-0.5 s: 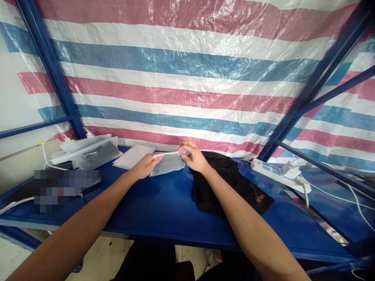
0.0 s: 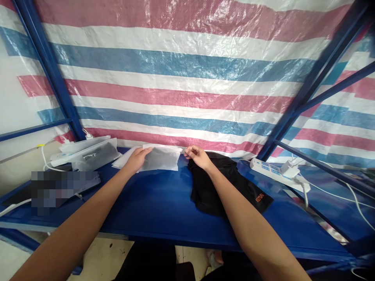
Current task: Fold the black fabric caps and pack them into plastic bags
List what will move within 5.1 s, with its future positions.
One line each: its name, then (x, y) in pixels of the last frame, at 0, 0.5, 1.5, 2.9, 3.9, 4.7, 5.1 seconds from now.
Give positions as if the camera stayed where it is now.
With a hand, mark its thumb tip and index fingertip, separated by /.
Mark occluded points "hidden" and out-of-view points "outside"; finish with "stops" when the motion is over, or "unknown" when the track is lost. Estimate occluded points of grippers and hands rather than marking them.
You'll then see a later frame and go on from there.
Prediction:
frosted plastic bag with black fabric inside: (161, 159) (114, 156) (110, 159) stops
black fabric cap with orange logo: (226, 183) (226, 183) (214, 185) (173, 177) (159, 186) (164, 178) (168, 182)
left hand: (152, 147)/(152, 151) (108, 150)/(109, 145) (155, 168)/(157, 166) (202, 200)/(208, 198) (160, 257)/(170, 204) (168, 168)/(168, 159) (173, 180)/(175, 170)
right hand: (185, 151)/(187, 153) (184, 155)/(184, 155) (189, 156)/(190, 149) (189, 141)/(193, 150) (172, 159)/(169, 160) unknown

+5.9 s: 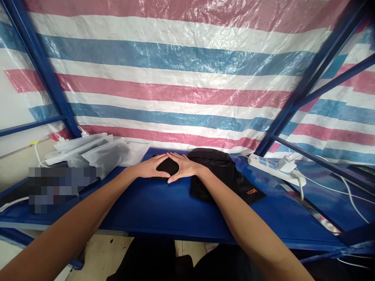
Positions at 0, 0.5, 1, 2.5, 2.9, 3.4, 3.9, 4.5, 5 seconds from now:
black fabric cap with orange logo: (168, 166) (165, 163) (163, 148) (178, 148) (172, 155) (170, 160) (174, 159) stops
frosted plastic zip bag: (135, 153) (135, 153) (135, 153) (145, 142) (150, 147) (150, 149) (161, 153) (158, 154) (158, 154)
left hand: (169, 176)/(172, 155) (163, 174)/(164, 159) (165, 153)/(163, 149) (142, 140)/(146, 141) (149, 150)/(152, 146) (163, 160)/(169, 142) (163, 161)/(168, 150) (161, 167)/(162, 168) (167, 169)/(167, 173)
right hand: (171, 183)/(167, 153) (170, 171)/(169, 161) (177, 145)/(180, 135) (176, 149)/(182, 139) (173, 148)/(169, 143) (166, 154)/(166, 148) (172, 154)/(172, 148) (170, 159)/(170, 149) (171, 155)/(175, 151)

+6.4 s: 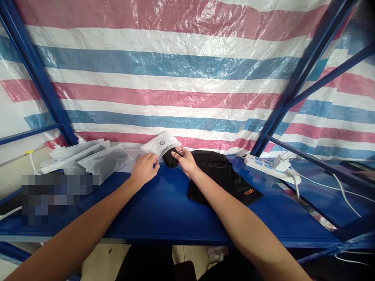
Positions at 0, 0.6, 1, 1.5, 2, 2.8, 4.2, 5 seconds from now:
black fabric cap with orange logo: (170, 158) (174, 153) (167, 156) (160, 154) (154, 155) (160, 158) (114, 164) (115, 163)
frosted plastic zip bag: (161, 144) (173, 149) (163, 156) (160, 155) (157, 155) (160, 158) (115, 164) (115, 164)
black fabric cap with orange logo: (219, 177) (219, 177) (219, 177) (219, 177) (219, 177) (219, 177) (219, 177) (184, 185)
left hand: (156, 163)/(157, 163) (172, 170)/(170, 173) (160, 160)/(161, 161) (149, 152)/(151, 147) (162, 159)/(165, 158) (149, 149)/(150, 149) (147, 169)/(149, 166) (173, 171)/(169, 173)
right hand: (172, 152)/(175, 149) (173, 155)/(178, 153) (173, 155)/(171, 155) (174, 156)/(173, 156) (167, 159)/(167, 156) (180, 145)/(184, 144) (159, 178)/(150, 178) (190, 154)/(191, 155)

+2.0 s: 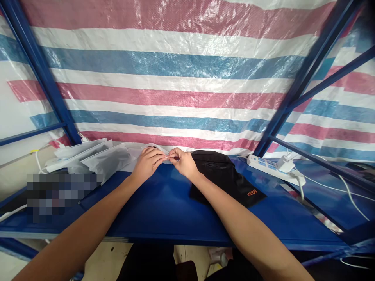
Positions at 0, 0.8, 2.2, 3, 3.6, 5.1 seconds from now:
black fabric cap with orange logo: (157, 155) (162, 158) (117, 163) stops
frosted plastic zip bag: (159, 155) (162, 158) (118, 163) stops
black fabric cap with orange logo: (222, 178) (222, 178) (222, 178) (187, 185) (182, 182) (170, 184)
left hand: (165, 159)/(168, 158) (151, 148)/(153, 149) (150, 169)/(152, 166) (175, 171)/(171, 173) (229, 218)/(226, 212) (179, 217)/(181, 192)
right hand: (169, 159)/(169, 156) (182, 145)/(186, 144) (162, 178)/(153, 178) (192, 155)/(193, 156) (201, 159)/(200, 156) (167, 162)/(167, 155)

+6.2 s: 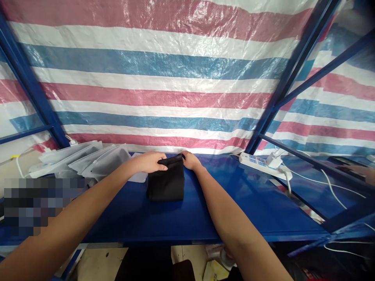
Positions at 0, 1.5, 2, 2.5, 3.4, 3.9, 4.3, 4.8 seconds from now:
black fabric cap with orange logo: (166, 180) (169, 182) (173, 173) (173, 174) (174, 176) (176, 175) (175, 174) (174, 166)
left hand: (167, 169)/(165, 166) (177, 187)/(181, 176) (182, 177)/(186, 166) (177, 173)/(181, 162) (177, 181)/(177, 163) (176, 183)/(177, 164) (173, 185)/(174, 163) (173, 177)/(170, 161)
right hand: (179, 157)/(179, 155) (183, 150)/(182, 150) (159, 174)/(156, 157) (176, 185)/(174, 157) (182, 193)/(175, 161) (183, 193)/(177, 162) (184, 190)/(178, 159) (180, 175)/(181, 164)

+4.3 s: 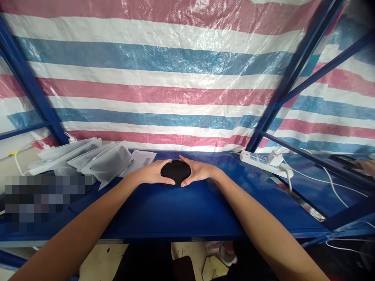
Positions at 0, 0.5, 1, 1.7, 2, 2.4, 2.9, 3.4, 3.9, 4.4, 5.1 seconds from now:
black fabric cap with orange logo: (175, 172) (175, 164) (171, 154) (175, 151) (185, 149) (191, 151) (188, 151) (177, 162) (180, 166) (179, 160) (172, 154)
frosted plastic zip bag: (139, 162) (139, 162) (139, 162) (139, 162) (139, 162) (143, 160) (154, 154) (163, 146) (170, 146) (170, 144) (169, 151)
left hand: (173, 183)/(174, 160) (173, 175)/(170, 159) (172, 159)/(169, 153) (178, 166)/(175, 150) (164, 159)/(163, 152) (146, 161)/(149, 156) (153, 157)/(160, 158) (165, 160)/(163, 151) (168, 166)/(183, 147) (165, 167)/(181, 147) (175, 170)/(186, 148)
right hand: (184, 188)/(178, 156) (180, 173)/(181, 162) (191, 143)/(187, 139) (176, 161)/(177, 145) (184, 155)/(188, 141) (188, 155)/(192, 144) (190, 154)/(190, 143) (177, 160)/(174, 154) (179, 166)/(172, 162) (177, 155)/(177, 150) (173, 157)/(169, 151)

